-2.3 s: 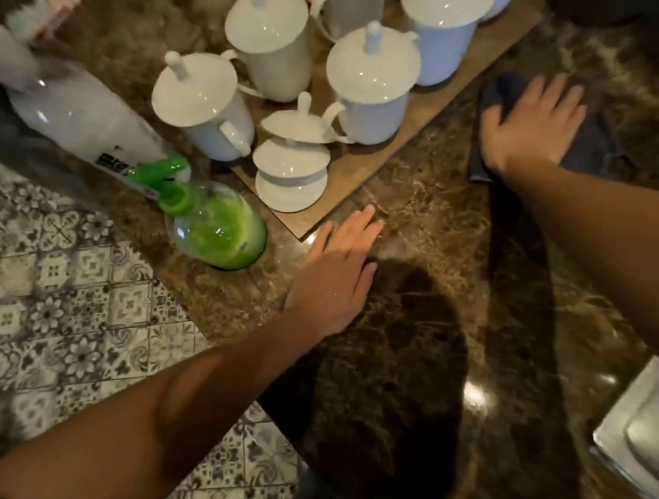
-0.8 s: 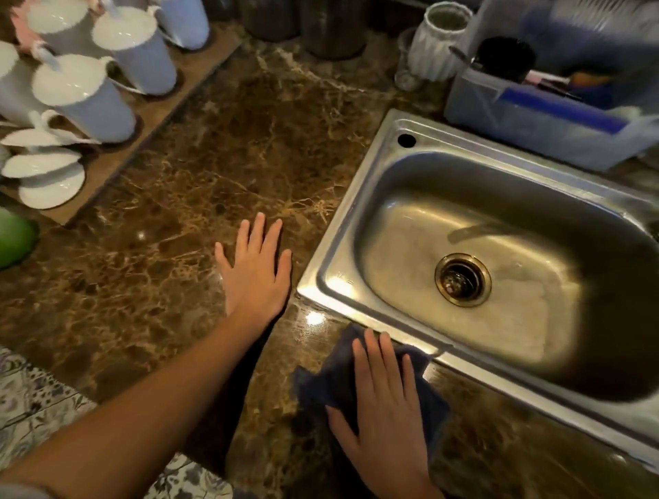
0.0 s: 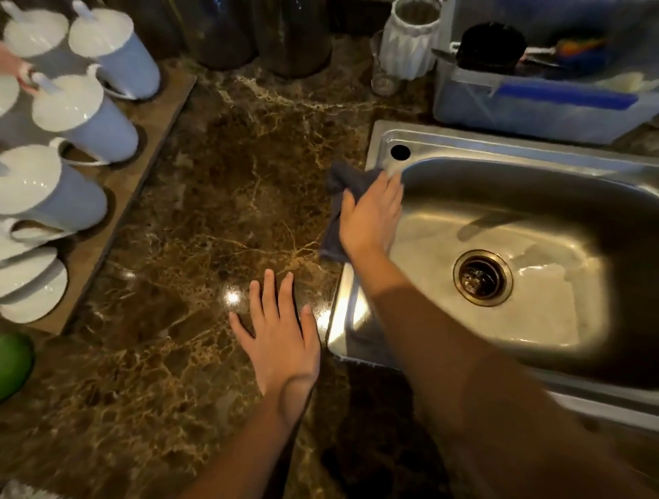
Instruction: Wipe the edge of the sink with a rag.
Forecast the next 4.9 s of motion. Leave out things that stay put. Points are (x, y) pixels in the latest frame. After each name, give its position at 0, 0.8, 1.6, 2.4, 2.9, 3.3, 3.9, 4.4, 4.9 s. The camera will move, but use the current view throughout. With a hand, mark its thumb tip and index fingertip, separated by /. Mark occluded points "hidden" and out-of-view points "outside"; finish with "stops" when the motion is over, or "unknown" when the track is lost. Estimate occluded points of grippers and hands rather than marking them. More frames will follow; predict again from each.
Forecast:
dark gray rag: (352, 209) (348, 240) (387, 346) (417, 383) outside (539, 376) outside outside outside
left hand: (302, 305)/(287, 277) (300, 311)/(290, 282) (293, 305)/(287, 279) (307, 313)/(295, 294) (506, 348)/(485, 359) (509, 343)/(487, 352) (559, 391)/(496, 356) (572, 400)/(501, 356) (572, 399)/(498, 358)
right hand: (348, 195)/(385, 174) (343, 226)/(376, 202) (362, 318)/(376, 303) (383, 393)/(382, 340) outside (496, 341)/(506, 364) outside outside outside

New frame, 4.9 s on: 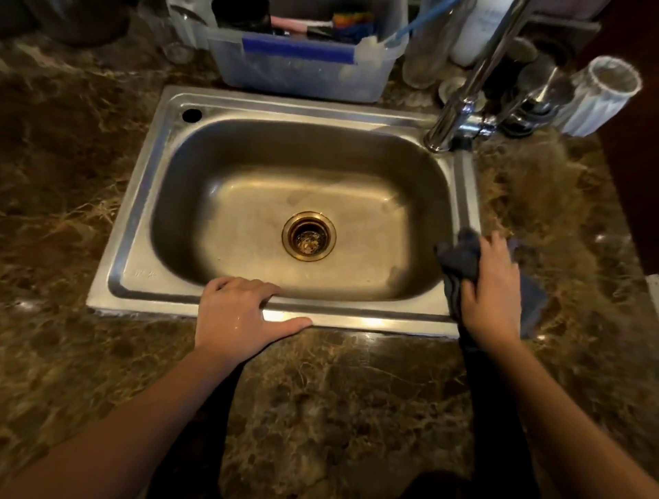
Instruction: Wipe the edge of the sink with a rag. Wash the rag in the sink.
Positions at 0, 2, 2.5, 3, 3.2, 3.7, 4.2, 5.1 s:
dark gray rag: (486, 286) (458, 227) (437, 143) (465, 128) (439, 154) (376, 190) (382, 136) (371, 118)
left hand: (311, 313)/(283, 296) (438, 187)/(420, 172) (355, 99)/(375, 124) (342, 196)/(344, 188) (324, 63)/(349, 122) (357, 121)/(390, 155) (359, 88)/(388, 107) (356, 68)/(375, 82)

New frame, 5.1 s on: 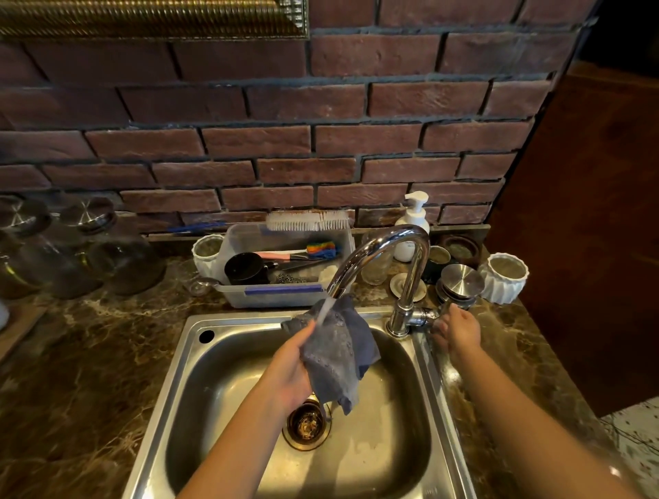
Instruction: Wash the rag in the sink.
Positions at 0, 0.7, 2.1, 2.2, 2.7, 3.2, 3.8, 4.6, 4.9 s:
dark gray rag: (335, 352) (301, 351) (319, 351) (327, 348) (338, 358) (292, 351) (322, 345) (321, 336) (321, 349)
left hand: (319, 324)/(334, 325) (274, 329)/(284, 330) (282, 328)/(296, 337) (288, 326)/(305, 337) (298, 315)/(314, 325) (273, 325)/(284, 334) (296, 319)/(310, 327) (305, 317)/(306, 319) (319, 322)/(316, 323)
right hand: (448, 309)/(441, 313) (330, 320)/(322, 318) (340, 305)/(329, 308) (351, 305)/(338, 308) (353, 313)/(339, 317) (295, 316)/(299, 313) (352, 304)/(336, 308) (335, 309)/(331, 299) (347, 306)/(335, 307)

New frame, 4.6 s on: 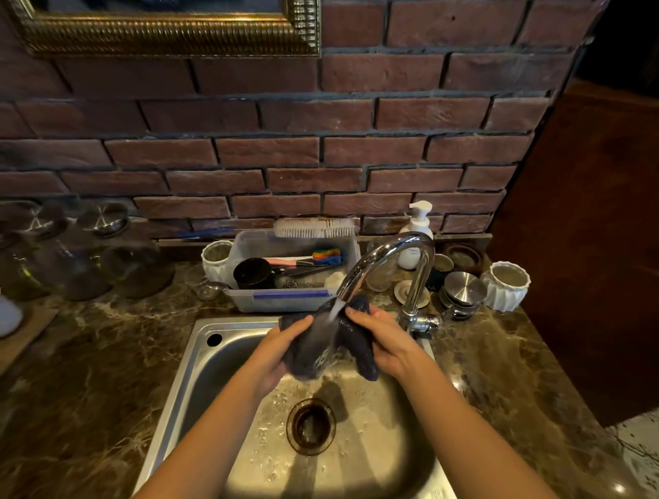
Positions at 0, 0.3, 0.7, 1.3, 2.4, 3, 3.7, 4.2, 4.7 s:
dark gray rag: (329, 340) (329, 352) (332, 343) (330, 344) (321, 355) (324, 348) (313, 335) (332, 369) (325, 359)
left hand: (314, 320)/(314, 323) (328, 326)/(323, 327) (309, 321)/(316, 324) (298, 339)/(297, 346) (312, 327)/(303, 328) (308, 341)/(290, 343) (282, 330)/(280, 319) (318, 320)/(316, 322) (316, 326)/(323, 326)
right hand: (344, 313)/(339, 303) (355, 311)/(342, 311) (358, 323)/(346, 319) (338, 317)/(329, 311) (354, 325)/(346, 327) (355, 317)/(343, 319) (351, 312)/(341, 304) (334, 316)/(327, 312) (332, 339)/(333, 326)

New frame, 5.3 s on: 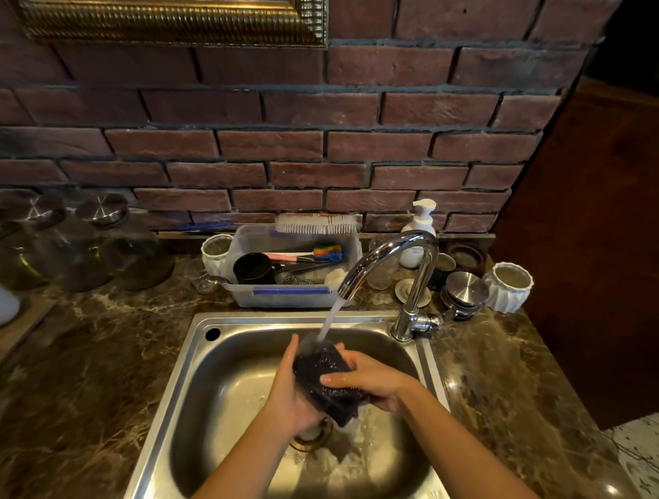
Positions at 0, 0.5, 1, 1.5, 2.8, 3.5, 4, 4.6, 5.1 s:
dark gray rag: (326, 381) (337, 363) (331, 362) (326, 353) (329, 353) (306, 353) (301, 366) (303, 342) (308, 371)
left hand: (308, 335)/(345, 352) (320, 318)/(348, 324) (344, 335)/(326, 319) (335, 320)/(325, 312) (306, 321)/(318, 331) (273, 303)/(296, 316) (264, 311)/(283, 321) (280, 295)/(291, 309) (327, 294)/(323, 325)
right hand: (317, 381)/(313, 361) (344, 382)/(345, 370) (331, 379)/(328, 373) (336, 351)/(319, 361) (364, 366)/(394, 320) (324, 399)/(308, 391) (308, 389)/(316, 353) (302, 356)/(303, 366) (302, 410)/(302, 401)

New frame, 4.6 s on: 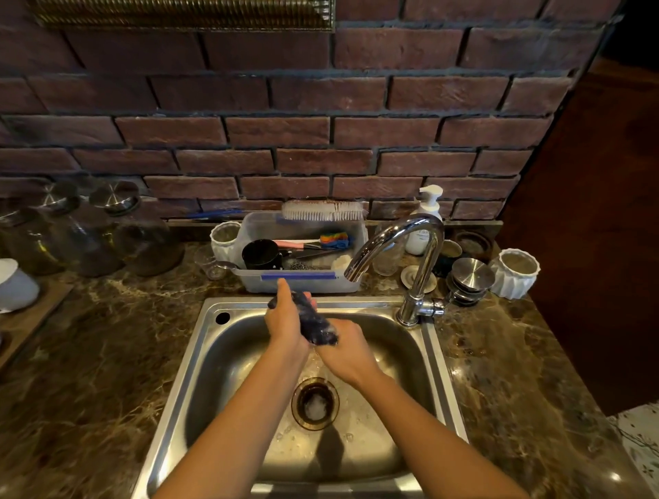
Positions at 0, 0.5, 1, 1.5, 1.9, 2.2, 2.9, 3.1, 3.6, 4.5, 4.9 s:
dark gray rag: (311, 323) (316, 348) (301, 322) (299, 301) (302, 292) (309, 302) (307, 333) (322, 336) (312, 390) (457, 479) outside
left hand: (289, 278)/(299, 292) (334, 276)/(330, 305) (264, 292)/(281, 296) (266, 279)/(279, 282) (288, 241)/(296, 261) (321, 242)/(317, 270) (300, 270)/(307, 292) (291, 300)/(302, 294) (320, 356)/(328, 333) (403, 409)/(420, 405) outside
right hand: (310, 337)/(311, 346) (311, 384)/(310, 376) (316, 361)/(318, 302) (299, 303)/(306, 298) (292, 318)/(296, 319) (293, 343)/(303, 332) (286, 362)/(293, 359) (328, 325)/(320, 330) (334, 365)/(326, 339) (522, 411)/(510, 400) outside

